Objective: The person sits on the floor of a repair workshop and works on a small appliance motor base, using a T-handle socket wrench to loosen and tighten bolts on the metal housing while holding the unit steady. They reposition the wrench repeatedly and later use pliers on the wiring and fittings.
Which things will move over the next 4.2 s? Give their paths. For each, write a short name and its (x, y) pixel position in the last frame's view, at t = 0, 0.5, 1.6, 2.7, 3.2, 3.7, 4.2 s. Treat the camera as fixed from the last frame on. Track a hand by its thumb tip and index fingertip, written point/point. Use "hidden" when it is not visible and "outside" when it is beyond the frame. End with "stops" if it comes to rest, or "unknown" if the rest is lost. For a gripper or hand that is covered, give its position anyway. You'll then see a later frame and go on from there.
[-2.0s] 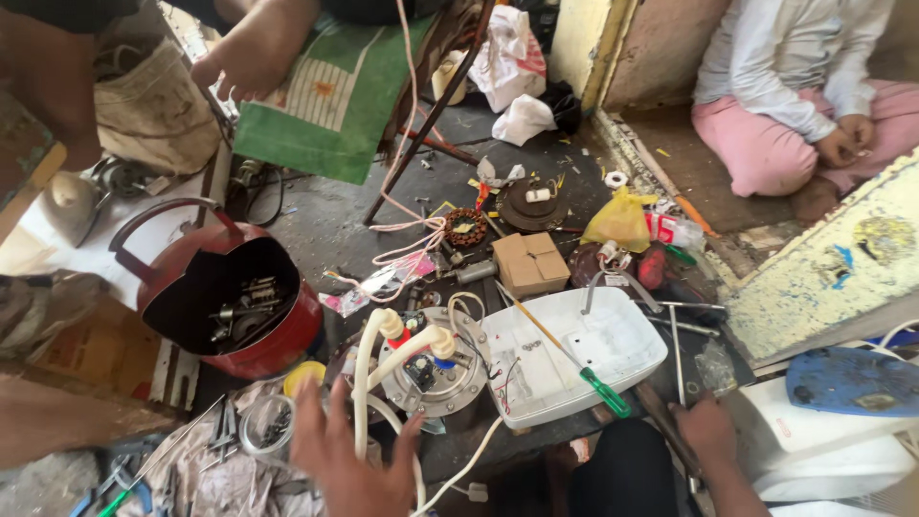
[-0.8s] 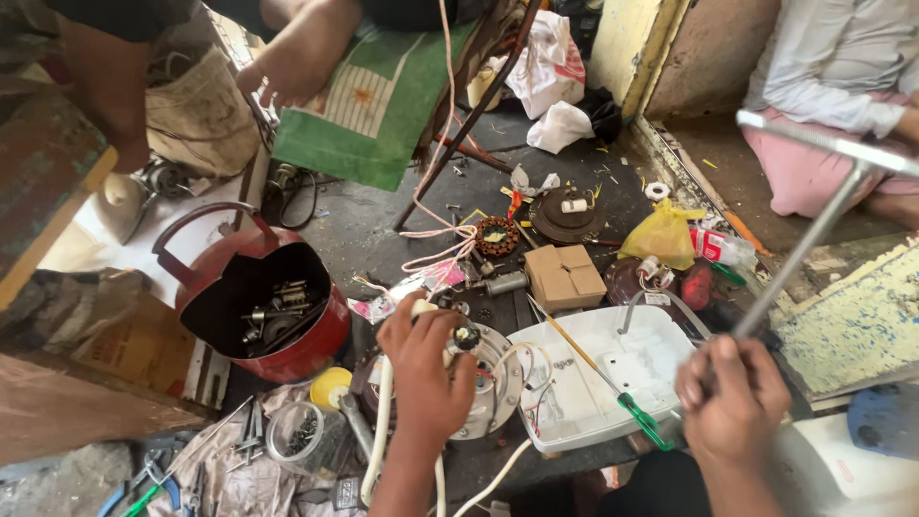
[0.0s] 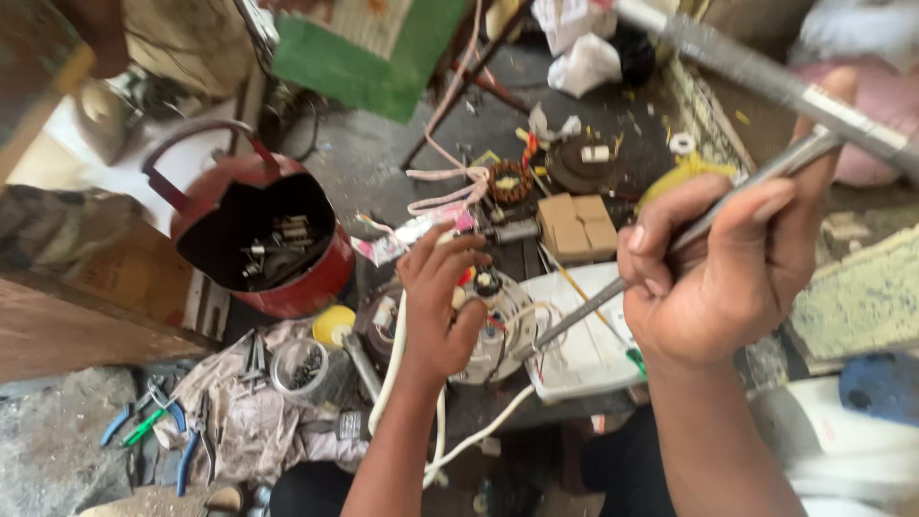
T-handle socket wrench: (725, 213) (696, 239) (594, 248) (550, 205) (576, 231) (616, 204) (588, 176)
left hand: (479, 311)/(482, 264) (472, 320)/(478, 277) (466, 308)/(454, 243) (465, 298)/(459, 230) (466, 295)/(458, 232) (465, 295)/(467, 228) (461, 290)/(467, 226)
right hand: (785, 194)/(829, 107) (731, 242)/(791, 140) (768, 134)/(596, 202) (586, 40)/(521, 142) (712, 60)/(559, 141) (818, 70)/(665, 110) (657, 83)/(600, 60)

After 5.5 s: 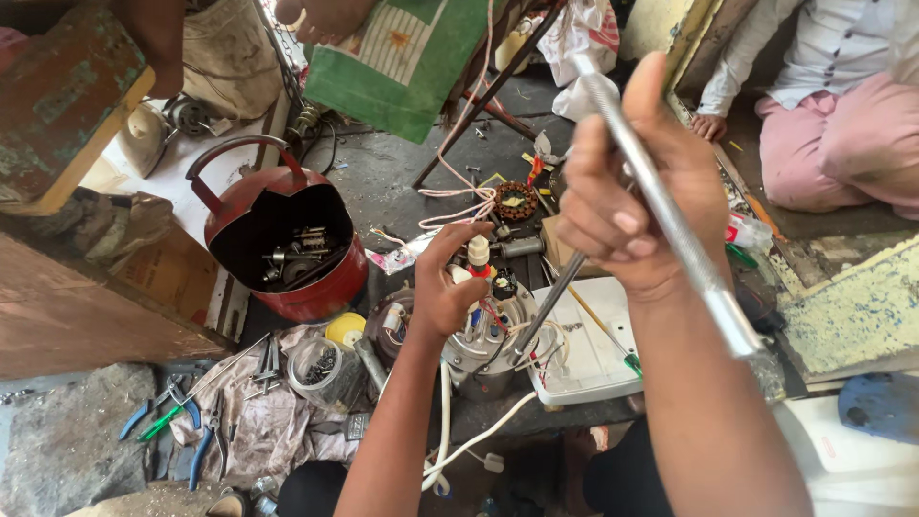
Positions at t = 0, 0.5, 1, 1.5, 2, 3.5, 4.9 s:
T-handle socket wrench: (596, 237) (587, 221) (614, 213) (598, 224) (583, 207) (576, 197) (638, 207)
left hand: (480, 287)/(488, 227) (511, 406)/(526, 410) (507, 350)/(522, 348) (503, 357)/(515, 357) (503, 352)/(516, 348) (507, 355)/(516, 354) (504, 348)/(525, 346)
right hand: (676, 63)/(586, 157) (669, 115)/(609, 157) (702, 175)/(652, 125) (669, 111)/(628, 114) (605, 160)/(598, 138) (609, 147)/(583, 148) (716, 156)/(656, 170)

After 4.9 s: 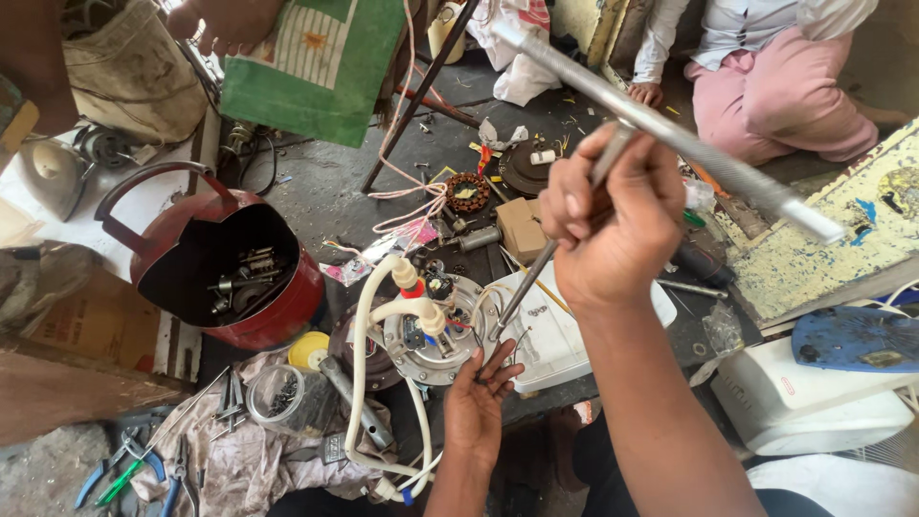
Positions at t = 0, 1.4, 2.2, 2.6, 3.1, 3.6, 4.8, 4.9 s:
T-handle socket wrench: (579, 201) (633, 364) (644, 373) (690, 372) (746, 393) (719, 422) (700, 415) (699, 412)
left hand: (475, 352)/(496, 345) (437, 388)/(453, 387) (442, 382)/(451, 388) (463, 357)/(489, 369) (497, 366)/(524, 359) (591, 367)/(593, 346) (548, 356)/(546, 337) (554, 361)/(556, 341)
right hand: (649, 140)/(591, 160) (655, 362)/(643, 383) (669, 371)/(671, 390) (783, 393)/(752, 415) outside/(898, 472) (882, 475)/(853, 467) (774, 426)/(748, 428) (771, 430)/(741, 431)

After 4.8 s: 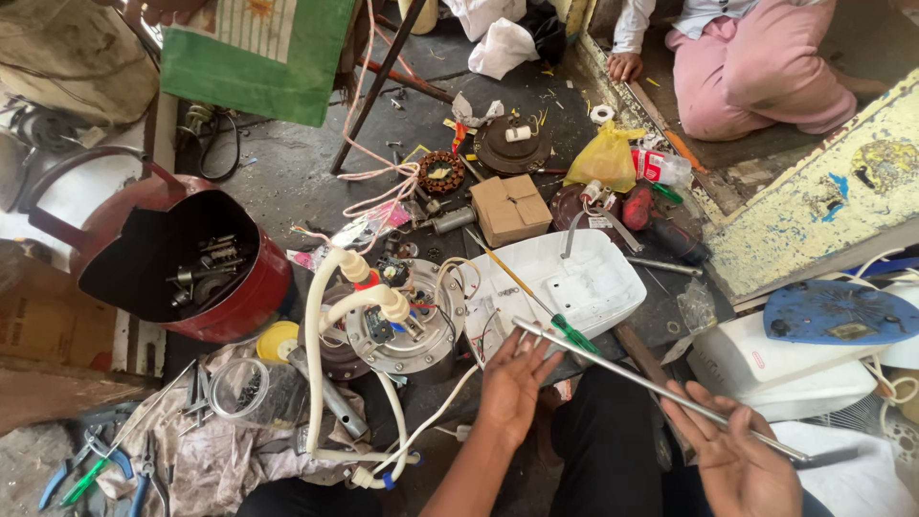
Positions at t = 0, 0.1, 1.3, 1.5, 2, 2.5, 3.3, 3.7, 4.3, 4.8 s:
T-handle socket wrench: (675, 399) (673, 397) (606, 429) (586, 437) (610, 414) (613, 402) (621, 365) (600, 369) (599, 358) (615, 354)
left hand: (525, 345)/(524, 325) (531, 350)/(533, 329) (527, 352)/(569, 356) (556, 383)/(565, 360) (596, 410)/(586, 369) (497, 392)/(489, 367) (386, 280)/(354, 235) (372, 281)/(367, 234) (375, 283)/(376, 243) (377, 283)/(379, 247)
right hand: (746, 408)/(720, 411) (742, 413)/(714, 414) (613, 467)/(598, 450) (585, 477)/(583, 458) (620, 457)/(604, 417) (646, 433)/(607, 401) (640, 381)/(625, 373) (591, 374)/(586, 367) (592, 369)/(587, 364) (630, 361)/(614, 359)

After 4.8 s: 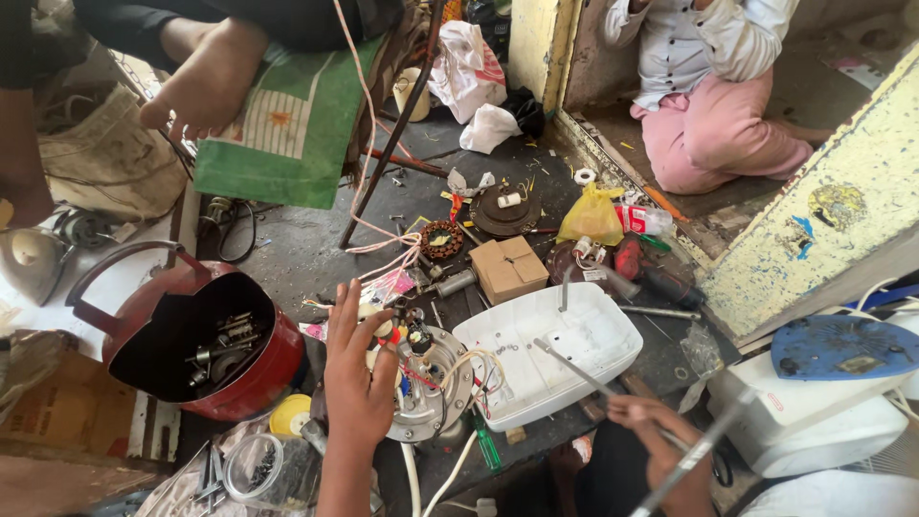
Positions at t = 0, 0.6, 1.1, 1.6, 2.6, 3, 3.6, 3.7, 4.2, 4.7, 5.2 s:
T-handle socket wrench: (625, 404) (652, 344) (561, 286) (496, 293) (446, 250) (450, 256) (457, 247) (450, 262) (459, 254) (458, 280) (441, 280)
left hand: (389, 349)/(389, 316) (389, 334)/(363, 283) (393, 331)/(383, 283) (387, 342)/(376, 282) (392, 337)/(383, 280) (389, 342)/(390, 288) (388, 326)/(378, 286) (386, 320)/(371, 281) (377, 328)/(370, 279) stops
right hand: (640, 410)/(625, 409) (694, 351)/(676, 344) (602, 245)/(600, 203) (516, 231)/(508, 213) (486, 109)/(441, 150) (473, 105)/(453, 161) (470, 109)/(442, 144) (447, 127)/(428, 164) (528, 104)/(470, 153) (452, 106)/(442, 180) (422, 196)/(430, 123)

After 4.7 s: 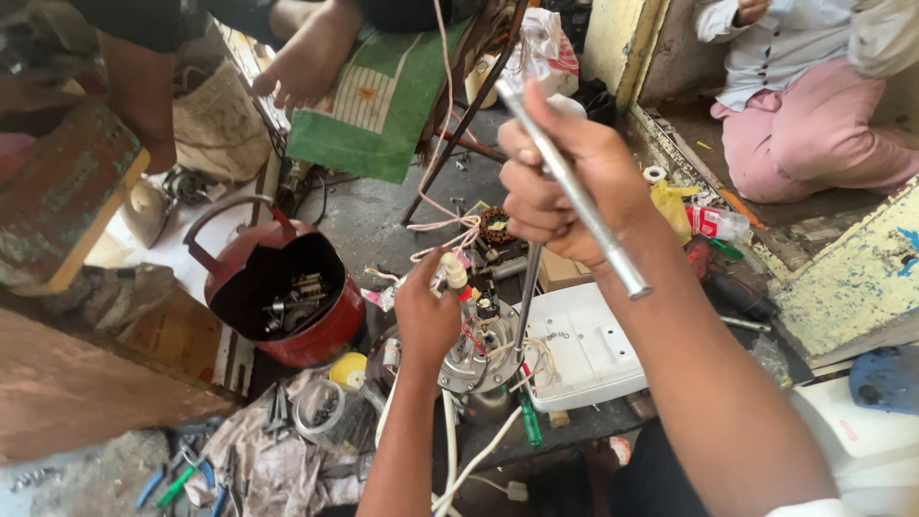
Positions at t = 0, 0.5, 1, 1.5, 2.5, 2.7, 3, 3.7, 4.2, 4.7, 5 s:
T-handle socket wrench: (538, 244) (527, 239) (519, 235) (523, 256) (538, 222) (535, 223) (542, 214) (531, 237) (526, 220) (592, 260) (671, 261)
right hand: (553, 77)/(535, 147) (525, 155)/(531, 91) (607, 52)/(472, 130) (515, 100)/(513, 175) (592, 137)/(550, 146) (536, 122)/(518, 163) (550, 164)/(551, 156) (552, 173)/(532, 175) (543, 185)/(521, 191) (659, 216)/(594, 229) (759, 245)/(663, 254)

